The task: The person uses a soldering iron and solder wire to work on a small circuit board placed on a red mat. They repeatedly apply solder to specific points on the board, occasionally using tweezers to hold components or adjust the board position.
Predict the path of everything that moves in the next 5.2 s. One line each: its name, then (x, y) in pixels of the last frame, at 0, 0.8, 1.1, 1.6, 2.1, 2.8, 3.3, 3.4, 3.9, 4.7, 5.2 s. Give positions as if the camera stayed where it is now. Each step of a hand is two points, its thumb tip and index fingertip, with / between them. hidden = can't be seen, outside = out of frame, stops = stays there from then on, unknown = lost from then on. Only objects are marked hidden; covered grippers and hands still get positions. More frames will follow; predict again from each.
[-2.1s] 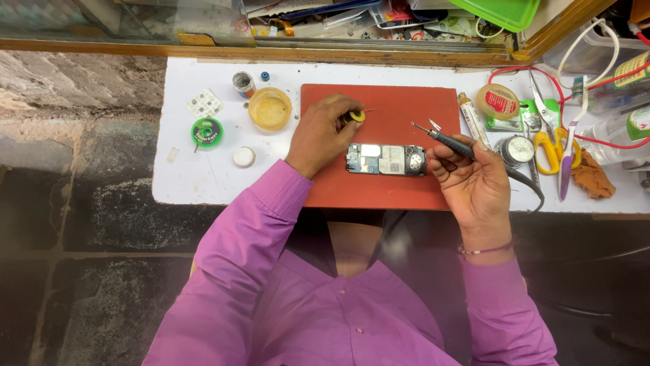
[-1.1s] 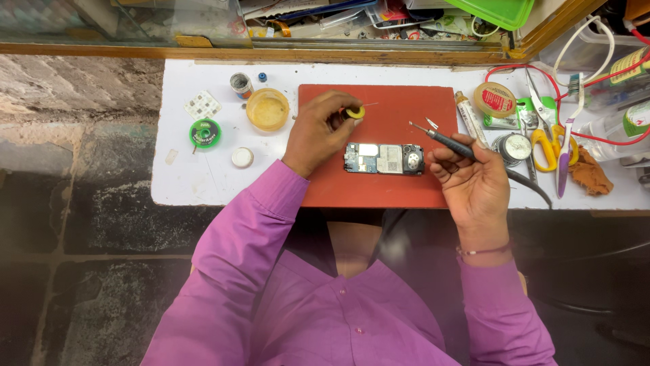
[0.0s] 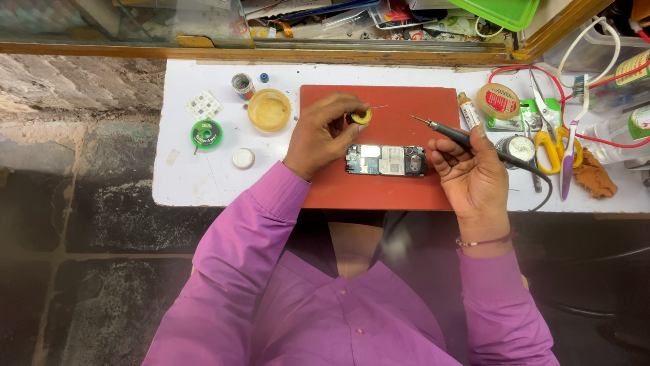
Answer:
black soldering iron: (463, 139) (463, 138) (467, 141) (433, 144) (462, 138) (451, 137) (450, 137) (450, 137) (450, 137) (451, 134) (456, 133)
yellow solder wire spool: (360, 116) (355, 113) (351, 116) (349, 117) (358, 119) (364, 125) stops
left hand: (358, 127)/(365, 109) (358, 122)/(359, 106) (355, 124)/(356, 109) (353, 124)/(352, 110) (361, 126)/(362, 112) (361, 135)/(369, 116) (359, 135)/(369, 117) (361, 136)/(370, 118) (360, 136)/(370, 117) (361, 136)/(370, 117) (365, 139)/(371, 122)
right hand: (483, 131)/(459, 133) (477, 127)/(461, 131) (474, 134)/(465, 126) (418, 137)/(422, 124) (471, 129)/(459, 126) (464, 130)/(448, 125) (464, 131)/(449, 126) (463, 130)/(449, 126) (463, 129)/(448, 125) (468, 125)/(448, 125) (476, 115)/(453, 130)

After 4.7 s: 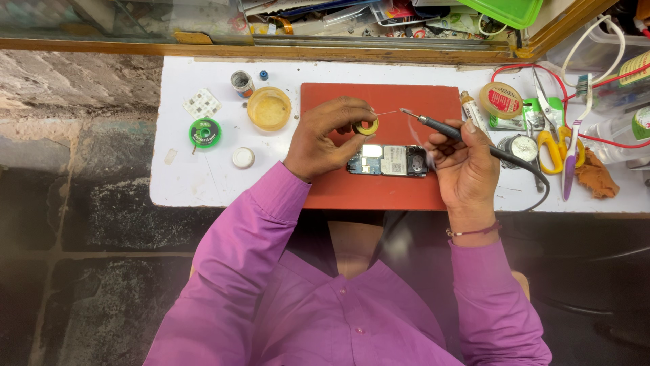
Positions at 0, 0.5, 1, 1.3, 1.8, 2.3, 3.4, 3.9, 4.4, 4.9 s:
black soldering iron: (455, 134) (460, 133) (457, 132) (455, 131) (454, 133) (460, 137) (463, 152) (621, 243) outside outside
yellow solder wire spool: (367, 126) (369, 129) (370, 131) (370, 131) (369, 131) (341, 106) (332, 108) (327, 107) (331, 116) (308, 101)
left hand: (363, 136)/(372, 116) (368, 139)/(374, 122) (370, 138)/(375, 121) (369, 138)/(374, 122) (367, 138)/(374, 121) (350, 114)/(346, 100) (341, 115)/(339, 98) (335, 109)/(333, 103) (323, 117)/(328, 111) (289, 108)/(294, 100)
right hand: (472, 125)/(451, 125) (480, 115)/(456, 130) (475, 112)/(454, 127) (475, 112)/(454, 127) (473, 113)/(453, 128) (479, 122)/(455, 126) (465, 147)/(459, 138) (631, 239)/(627, 227) outside outside

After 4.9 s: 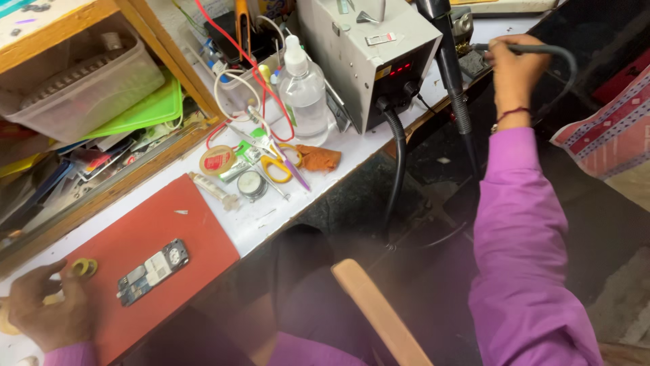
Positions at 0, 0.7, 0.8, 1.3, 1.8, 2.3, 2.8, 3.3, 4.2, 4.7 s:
black soldering iron: (513, 49) (505, 42) (497, 38) (505, 40) (498, 43) (500, 45) (483, 43) (486, 36) (529, 54) (505, 45)
yellow solder wire spool: (84, 268) (74, 278) (73, 271) (74, 277) (69, 275) (68, 272) (59, 285) stops
left hand: (69, 287)/(65, 279) (58, 293)/(54, 287) (58, 293)/(54, 286) (58, 292)/(54, 287) (55, 290)/(51, 285) (52, 294)/(50, 287) (51, 283)/(36, 283) (49, 289)/(41, 286) (50, 289)/(41, 288) (46, 292)/(39, 289)
right hand: (493, 41)/(491, 41) (479, 36)/(479, 37) (476, 37)/(476, 35) (485, 33)/(480, 33) (482, 33)/(481, 30) (489, 37)/(488, 39) (469, 40)/(469, 35) (470, 40)/(470, 33) (543, 49)/(532, 48) (495, 37)/(494, 32)

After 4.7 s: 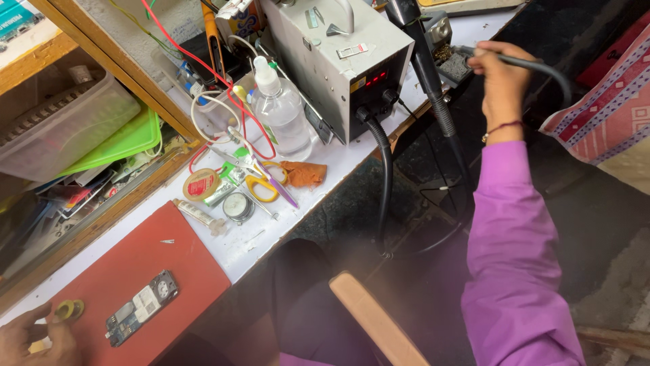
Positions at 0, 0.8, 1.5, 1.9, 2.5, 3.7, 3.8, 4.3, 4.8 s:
black soldering iron: (490, 56) (471, 46) (515, 59) (396, 147) (181, 304) (180, 253) (177, 248) (173, 235) (175, 237)
yellow solder wire spool: (68, 310) (75, 304) (77, 303) (61, 319) (54, 309) (85, 289) (75, 288) (86, 288) (90, 288)
left hand: (54, 320)/(48, 318) (60, 323)/(55, 319) (63, 324)/(60, 316) (50, 329)/(48, 322) (58, 318)/(51, 311) (93, 288)/(79, 279) (87, 287)/(74, 276) (98, 284)/(84, 273) (103, 284)/(89, 272)
right hand: (479, 49)/(478, 44) (460, 43)/(457, 41) (499, 46)/(496, 43) unknown

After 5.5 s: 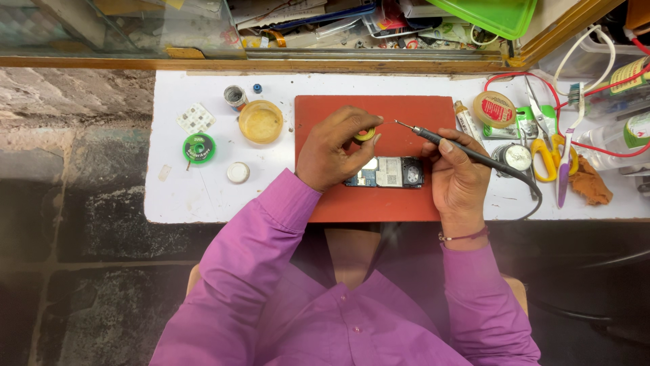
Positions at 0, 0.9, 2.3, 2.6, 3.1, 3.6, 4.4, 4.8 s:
yellow solder wire spool: (364, 133) (364, 133) (366, 135) (367, 137) (367, 136) (366, 135) (367, 136) (343, 118)
left hand: (375, 139)/(379, 120) (374, 138)/(378, 119) (376, 140)/(381, 121) (377, 142)/(382, 122) (378, 141)/(382, 123) (376, 140)/(381, 122) (377, 141)/(381, 122) (353, 123)/(352, 109)
right hand: (446, 144)/(445, 131) (445, 145)/(444, 132) (453, 140)/(445, 131) (462, 129)/(451, 133) (464, 125)/(447, 126) (464, 125)/(450, 127) (462, 128)/(452, 124) (471, 133)/(461, 128)

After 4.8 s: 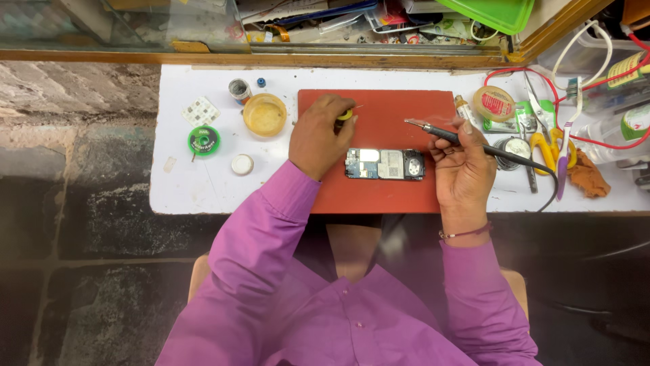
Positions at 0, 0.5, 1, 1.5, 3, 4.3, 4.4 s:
black soldering iron: (457, 139) (459, 170) (435, 198) (465, 187) (460, 172) (467, 166) (457, 168)
yellow solder wire spool: (344, 114) (326, 122) stops
phone circuit board: (385, 165) (385, 165) (385, 165) (387, 168) (387, 177) (382, 179) (382, 179)
left hand: (354, 117)/(353, 104) (334, 143)/(331, 122) (335, 163)/(333, 159) (370, 187)/(375, 148) (387, 141)/(374, 137) (397, 154)/(387, 164) (408, 179)/(403, 188)
right hand: (469, 128)/(459, 123) (471, 164)/(461, 161) (432, 197)/(435, 186) (466, 188)/(471, 177) (444, 168)/(450, 157) (465, 166)/(465, 152) (458, 174)/(461, 158)

